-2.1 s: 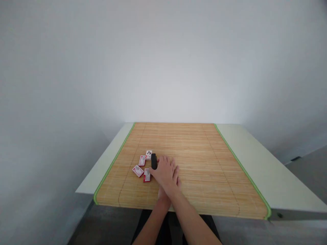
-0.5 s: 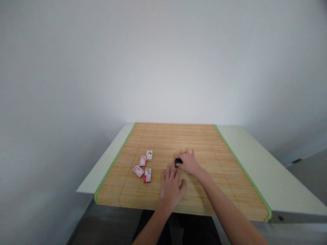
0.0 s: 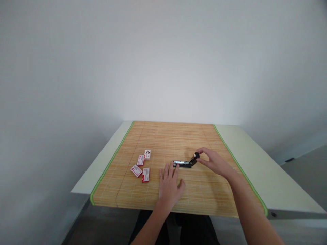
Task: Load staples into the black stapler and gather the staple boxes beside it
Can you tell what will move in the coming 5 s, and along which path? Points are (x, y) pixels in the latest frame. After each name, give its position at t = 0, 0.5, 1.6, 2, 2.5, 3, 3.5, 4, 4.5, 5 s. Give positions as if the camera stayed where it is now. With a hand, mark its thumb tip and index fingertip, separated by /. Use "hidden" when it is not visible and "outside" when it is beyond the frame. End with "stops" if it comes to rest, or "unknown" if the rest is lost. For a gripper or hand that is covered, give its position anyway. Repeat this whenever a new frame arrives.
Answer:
red and white staple box: (146, 175) (146, 175) (146, 175) (179, 180) (181, 178) (180, 179) (183, 179) (182, 179) (176, 179) (179, 179)
left hand: (182, 181)/(180, 165) (182, 180)/(180, 165) (149, 181)/(143, 178) (174, 187)/(175, 178) (176, 185)/(176, 176) (177, 185)/(176, 175) (174, 184)/(172, 176) stops
right hand: (200, 159)/(197, 154) (208, 166)/(206, 160) (209, 167)/(210, 157) (208, 167)/(209, 158) (202, 184)/(201, 179) (188, 184)/(187, 176) (192, 184)/(190, 176) (185, 180)/(182, 176) (176, 181)/(177, 179) (179, 179)/(179, 177)

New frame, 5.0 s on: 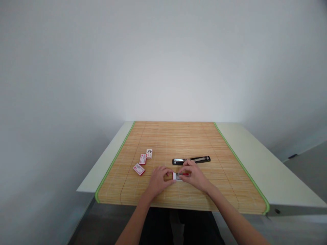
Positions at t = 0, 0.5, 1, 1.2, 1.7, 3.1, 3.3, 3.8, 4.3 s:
black stapler: (191, 161) (191, 161) (191, 161) (191, 161) (191, 161) (192, 162) (194, 166) stops
silver strip of staples: (180, 174) (182, 173) (193, 175) (193, 175) hidden (182, 170) (180, 167) stops
left hand: (175, 181)/(173, 174) (175, 181)/(174, 174) (176, 181)/(173, 174) (176, 181)/(173, 174) (177, 184)/(176, 176) (177, 170)/(176, 164) (177, 172)/(177, 166) stops
right hand: (181, 176)/(180, 174) (182, 175)/(181, 173) (192, 178)/(191, 176) (194, 179)/(192, 175) (196, 184)/(193, 178) (184, 178)/(182, 176) (183, 169)/(182, 167) stops

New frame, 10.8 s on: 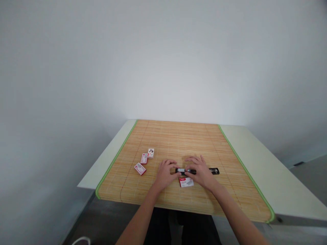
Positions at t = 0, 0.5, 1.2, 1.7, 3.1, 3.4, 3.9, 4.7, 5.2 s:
black stapler: (196, 171) (192, 172) (188, 170) (188, 170) (191, 173) stops
red and white staple box: (186, 182) (186, 182) (186, 182) (186, 182) (182, 176) stops
red and white staple box: (140, 169) (140, 169) (140, 169) (140, 169) (140, 169) (140, 169) (140, 169) (140, 169) (172, 174)
left hand: (180, 175)/(180, 169) (179, 175)/(178, 168) (179, 176)/(179, 169) (177, 173)/(175, 170) (182, 185)/(181, 171) (183, 186)/(181, 171) (183, 187)/(182, 172) (145, 173)/(137, 162) (170, 182)/(169, 167)
right hand: (187, 173)/(186, 171) (197, 172)/(194, 166) (191, 171)/(189, 163) (196, 173)/(194, 166) (190, 185)/(195, 184) (190, 187)/(193, 184) (191, 187)/(193, 183) (193, 187)/(194, 178) (193, 188)/(194, 175)

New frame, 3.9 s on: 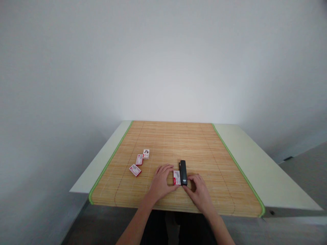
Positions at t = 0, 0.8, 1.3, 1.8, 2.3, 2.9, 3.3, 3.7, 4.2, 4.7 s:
red and white staple box: (135, 170) (135, 170) (166, 174) (177, 177) (177, 180) (177, 180) (177, 180) hidden hidden hidden
red and white staple box: (139, 159) (139, 159) (139, 159) (139, 159) (139, 159) (149, 163) (176, 175) stops
left hand: (178, 187)/(177, 172) (141, 174)/(132, 164) (165, 182)/(164, 167) (177, 187)/(178, 169) (179, 192)/(174, 165) (152, 167)/(145, 157) (176, 184)/(177, 168) (178, 185)/(177, 169) (176, 187)/(170, 163) (148, 149)/(147, 146)
right hand: (186, 186)/(188, 182) (188, 186)/(189, 177) (188, 187)/(188, 174) (187, 187)/(186, 176) (187, 186)/(187, 174) (186, 187)/(187, 173) (185, 187)/(187, 173) (184, 186)/(186, 173) (184, 186)/(188, 172) (183, 187)/(189, 170)

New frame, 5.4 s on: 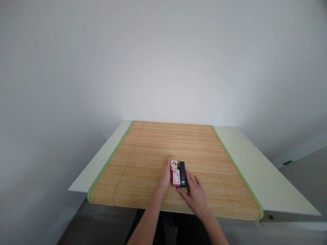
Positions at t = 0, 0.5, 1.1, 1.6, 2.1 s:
black stapler: (182, 174) (182, 174) (182, 174) (204, 171) (219, 170)
red and white staple box: (176, 177) (177, 177) (177, 177) (199, 174) (214, 172)
small white illustrated staple box: (174, 165) (176, 165) (175, 165) (194, 162) (208, 161)
left hand: (170, 159)/(174, 156) (173, 169)/(174, 162) (173, 175)/(173, 168) (197, 174)/(192, 166) (212, 173)/(208, 162)
right hand: (180, 189)/(186, 171) (180, 188)/(184, 171) (180, 188)/(184, 172) (203, 185)/(204, 170) (218, 182)/(218, 170)

